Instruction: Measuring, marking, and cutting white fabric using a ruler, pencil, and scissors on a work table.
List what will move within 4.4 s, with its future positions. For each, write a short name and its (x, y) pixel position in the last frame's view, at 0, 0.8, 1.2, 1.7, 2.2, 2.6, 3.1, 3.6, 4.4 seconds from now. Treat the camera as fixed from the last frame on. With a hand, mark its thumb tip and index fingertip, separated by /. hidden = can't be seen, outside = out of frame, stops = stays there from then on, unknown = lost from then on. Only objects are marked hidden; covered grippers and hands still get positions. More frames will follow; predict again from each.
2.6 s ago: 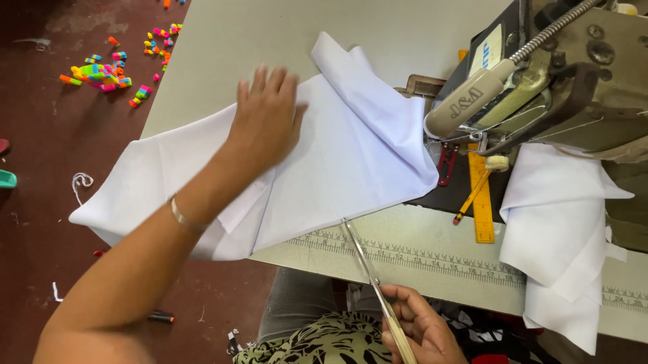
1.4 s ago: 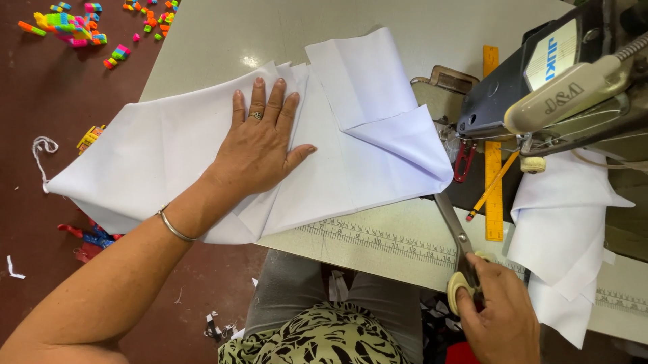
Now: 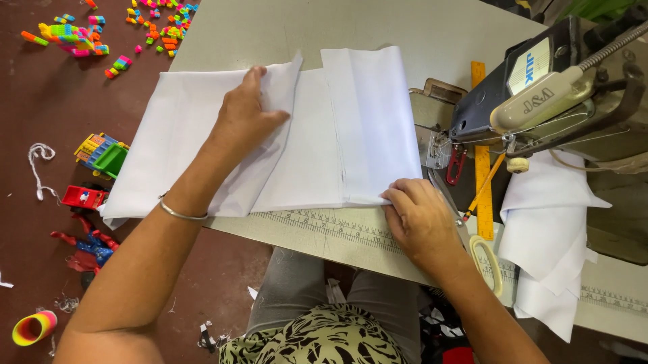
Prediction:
long folded white fabric: (289, 147) (278, 144) (261, 141) (290, 133) (290, 134) (291, 133) (290, 136) (287, 139) (283, 148)
left hand: (279, 116)/(263, 80) (103, 154)/(144, 169) (57, 142)/(35, 155) (320, 173)/(302, 133) (324, 199)/(327, 183) (349, 209)/(352, 201) (342, 213)/(337, 211) (349, 224)/(340, 217) (408, 105)/(407, 72)
right hand: (389, 205)/(383, 197) (388, 201)/(390, 195) (386, 201)/(384, 194) (380, 205)/(377, 196) (368, 215)/(373, 192) (426, 211)/(422, 194) (406, 181)/(404, 163) (362, 159)/(377, 128) (360, 195)/(379, 150)

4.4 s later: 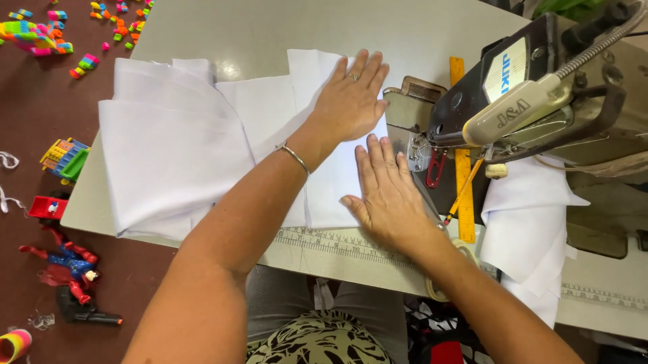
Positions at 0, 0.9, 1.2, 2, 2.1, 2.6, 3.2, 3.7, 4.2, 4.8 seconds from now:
long folded white fabric: (258, 150) (260, 136) (259, 135) (261, 139) stops
yellow ruler: (463, 157) (464, 152) (470, 153) (451, 278) (416, 281) (294, 155) (278, 70) (278, 71) (277, 70) (299, 34)
left hand: (388, 100)/(386, 65) (382, 185)/(366, 135) (384, 192)/(380, 150) (429, 265)/(419, 267) (411, 275)/(415, 273) (274, 173)/(247, 182) (278, 67)/(294, 67) (280, 68)/(295, 68) (278, 67)/(294, 66) (300, 55)/(291, 44)
right hand: (342, 195)/(360, 147) (469, 212)/(480, 187) (469, 213)/(481, 190) (405, 360)/(402, 343) (361, 349)/(360, 339) (371, 298)/(367, 281) (361, 269)/(357, 247) (361, 268)/(357, 245) (361, 268)/(356, 245) (369, 227)/(368, 215)

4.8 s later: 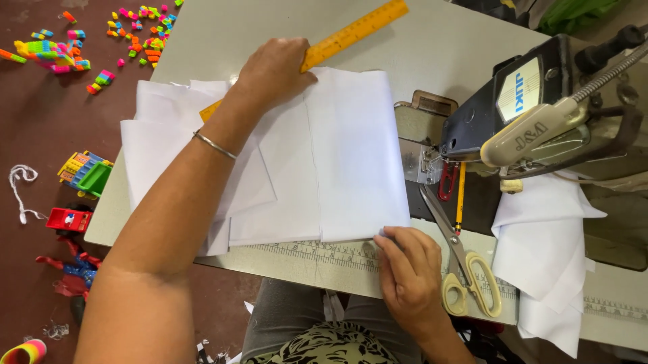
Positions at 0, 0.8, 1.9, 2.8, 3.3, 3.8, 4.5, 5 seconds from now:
yellow ruler: (307, 59) (318, 61) (285, 87) (285, 90) (276, 125) (293, 227) (298, 227) (301, 227)
left hand: (308, 77)/(299, 67) (320, 72)/(324, 66) (297, 82)/(298, 88) (295, 86)/(301, 92) (286, 125)/(296, 132) (275, 229)/(300, 238) (279, 231)/(302, 239) (282, 231)/(305, 240)
right hand: (378, 250)/(377, 237) (383, 238)/(380, 233) (380, 238)/(379, 231) (381, 236)/(377, 230) (388, 248)/(387, 234) (417, 268)/(418, 247) (411, 268)/(412, 246) (411, 267)/(411, 246)

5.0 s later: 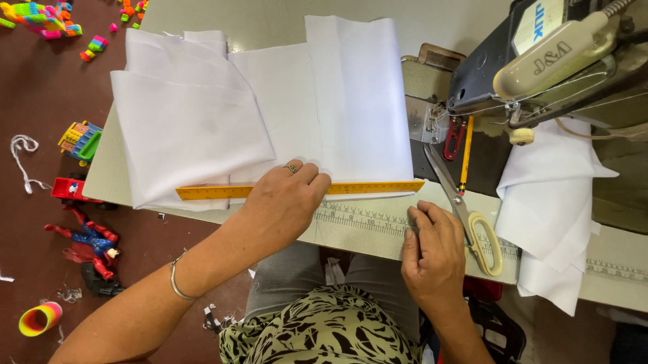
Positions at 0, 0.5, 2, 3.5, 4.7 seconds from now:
yellow ruler: (301, 189) (305, 191) (287, 62) (293, 42) (342, 7)
left hand: (281, 193)/(305, 202) (287, 196)/(307, 206) (285, 56)/(298, 64) (312, 43)/(304, 43) (323, 13)/(334, 18)
right hand: (413, 230)/(413, 209) (415, 231)/(414, 211) (381, 221)/(380, 195) (382, 222)/(382, 196) (384, 220)/(388, 199)

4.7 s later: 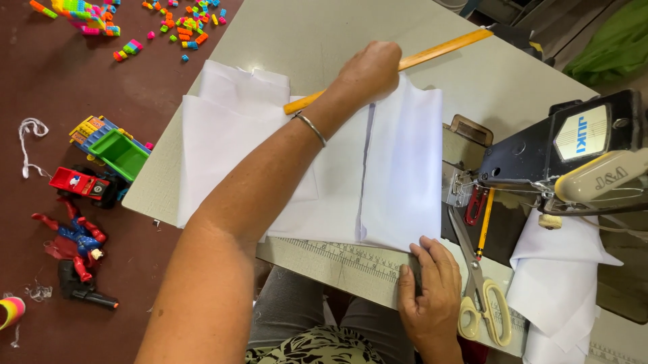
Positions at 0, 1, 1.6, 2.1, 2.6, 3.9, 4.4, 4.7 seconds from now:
long folded white fabric: (324, 164) (323, 166) (325, 158) (331, 162) (336, 160) (316, 144) stops
yellow ruler: (393, 69) (360, 75) (415, 287) (566, 320) (514, 266) stops
left hand: (376, 71)/(387, 78) (390, 84)/(381, 69) (409, 276)/(398, 276) (353, 225)/(361, 234) (354, 237)/(359, 246) (379, 192)/(375, 127) (379, 211)/(385, 165) (376, 221)/(382, 183)
right hand: (408, 268)/(414, 248) (413, 271)/(419, 250) outside/(443, 330) outside/(586, 361) (439, 276)/(442, 256) (479, 321)/(495, 294) (462, 312)/(478, 278) (465, 305)/(479, 270)

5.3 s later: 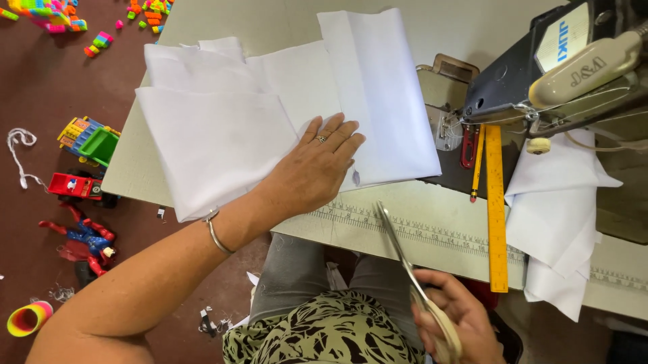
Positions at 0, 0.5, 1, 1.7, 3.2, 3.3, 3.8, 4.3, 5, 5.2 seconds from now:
scissors with cream handles: (412, 278) (374, 246) (378, 248) (381, 240) (369, 218) (368, 218) (364, 229) (358, 208) (359, 200) (361, 196)
left hand: (346, 161)/(360, 140) (337, 163)/(355, 141) (373, 184)/(363, 158) (348, 153)/(343, 109) (347, 157)/(340, 110) (346, 157)/(340, 110) (346, 157)/(336, 110) stops
right hand: (414, 317)/(412, 278) (381, 280)/(378, 245) (378, 280)/(378, 245) (374, 284)/(374, 250) (365, 253)/(366, 225) (364, 253)/(365, 224) (360, 266)/(365, 233) (354, 241)/(358, 215) (357, 233)/(358, 210) (354, 225)/(356, 202)

